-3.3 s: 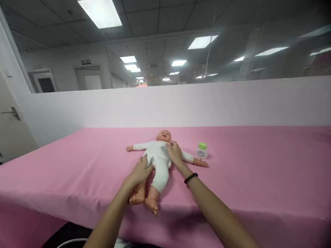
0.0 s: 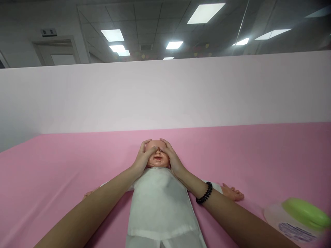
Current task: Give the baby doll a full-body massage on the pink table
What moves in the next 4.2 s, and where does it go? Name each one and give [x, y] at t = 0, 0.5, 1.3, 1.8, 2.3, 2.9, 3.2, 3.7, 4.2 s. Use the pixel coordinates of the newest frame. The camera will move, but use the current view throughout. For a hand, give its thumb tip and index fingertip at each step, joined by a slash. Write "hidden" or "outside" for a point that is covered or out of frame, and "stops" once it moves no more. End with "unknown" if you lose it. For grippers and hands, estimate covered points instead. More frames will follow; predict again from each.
left hand: [156, 146]/[151, 140] [156, 146]/[152, 140] [154, 147]/[152, 140] [154, 146]/[151, 140] [155, 153]/[150, 140] [159, 165]/[147, 140] stops
right hand: [161, 147]/[159, 139] [160, 147]/[160, 139] [162, 147]/[160, 139] [162, 147]/[160, 139] [159, 155]/[160, 138] [161, 168]/[161, 138] stops

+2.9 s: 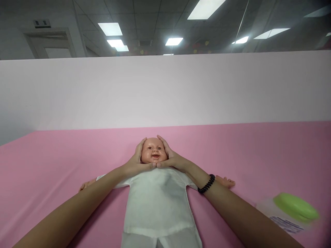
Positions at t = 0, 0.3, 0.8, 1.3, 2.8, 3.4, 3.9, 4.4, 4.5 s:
baby doll in white onesie: [157, 208] [157, 208] [157, 208] [157, 208] [152, 226] stops
clear lotion bottle with green cap: [289, 215] [289, 215] [289, 215] [289, 215] [289, 215] [245, 242] [232, 242] [269, 232] [269, 232]
left hand: [156, 162]/[145, 138] [156, 162]/[145, 138] [156, 162]/[145, 138] [156, 162]/[145, 138] [144, 162]/[133, 139] [188, 196]/[201, 199] [188, 197]/[206, 206] [212, 200]/[205, 171] [190, 181]/[203, 154]
right hand: [158, 166]/[159, 136] [159, 163]/[158, 136] [159, 164]/[158, 136] [158, 164]/[158, 136] [189, 168]/[194, 144] [239, 240]/[231, 200] [229, 231]/[210, 195] outside/[176, 227] outside/[188, 170]

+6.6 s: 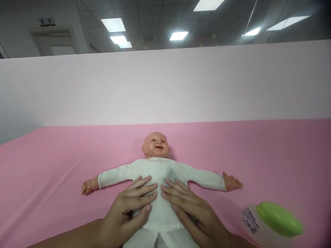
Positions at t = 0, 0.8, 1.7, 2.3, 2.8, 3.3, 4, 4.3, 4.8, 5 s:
baby doll in white onesie: [159, 203] [159, 202] [159, 202] [159, 202] [159, 202] [158, 198] stops
left hand: [149, 206]/[161, 190] [148, 211]/[154, 181] [147, 209]/[158, 189] [146, 211]/[158, 191] [146, 202]/[147, 170] [124, 174]/[131, 163] [109, 159]/[110, 155] unknown
right hand: [175, 206]/[159, 190] [173, 205]/[163, 178] [178, 203]/[165, 192] [179, 204]/[167, 193] [174, 204]/[167, 172] [200, 171]/[198, 165] [208, 166]/[233, 151] [204, 169]/[205, 157] [210, 166]/[207, 163] [202, 173]/[205, 161]

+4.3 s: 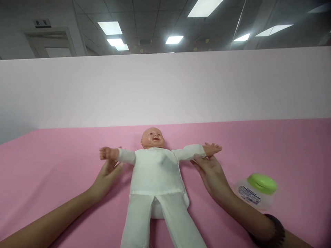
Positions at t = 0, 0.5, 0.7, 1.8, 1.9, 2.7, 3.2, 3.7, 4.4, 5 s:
right hand: [194, 156]/[196, 146] [200, 154]/[198, 153] [193, 159]/[196, 150] [191, 159]/[191, 153] [195, 155]/[196, 153] [194, 156]/[197, 152] [194, 156]/[196, 152] [186, 170]/[181, 161] [187, 168]/[184, 159] [196, 156]/[200, 146]

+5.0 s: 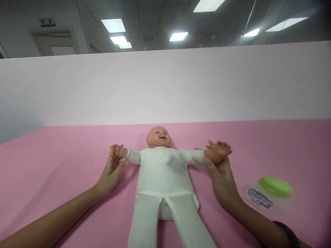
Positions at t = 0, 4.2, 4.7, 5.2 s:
baby doll in white onesie: [163, 180] [160, 174] [161, 178] [159, 172]
right hand: [204, 156]/[208, 146] [186, 141]/[187, 142] [224, 173]/[222, 169] unknown

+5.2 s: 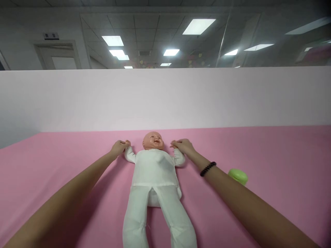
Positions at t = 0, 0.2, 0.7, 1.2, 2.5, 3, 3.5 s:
baby doll in white onesie: [153, 174] [154, 174] [153, 174] [155, 176] [153, 174] [154, 164] [159, 175]
left hand: [132, 146]/[127, 145] [132, 145]/[129, 143] [122, 160]/[123, 165] [134, 145]/[132, 146] [121, 151]/[120, 154] [138, 209]/[115, 216] outside

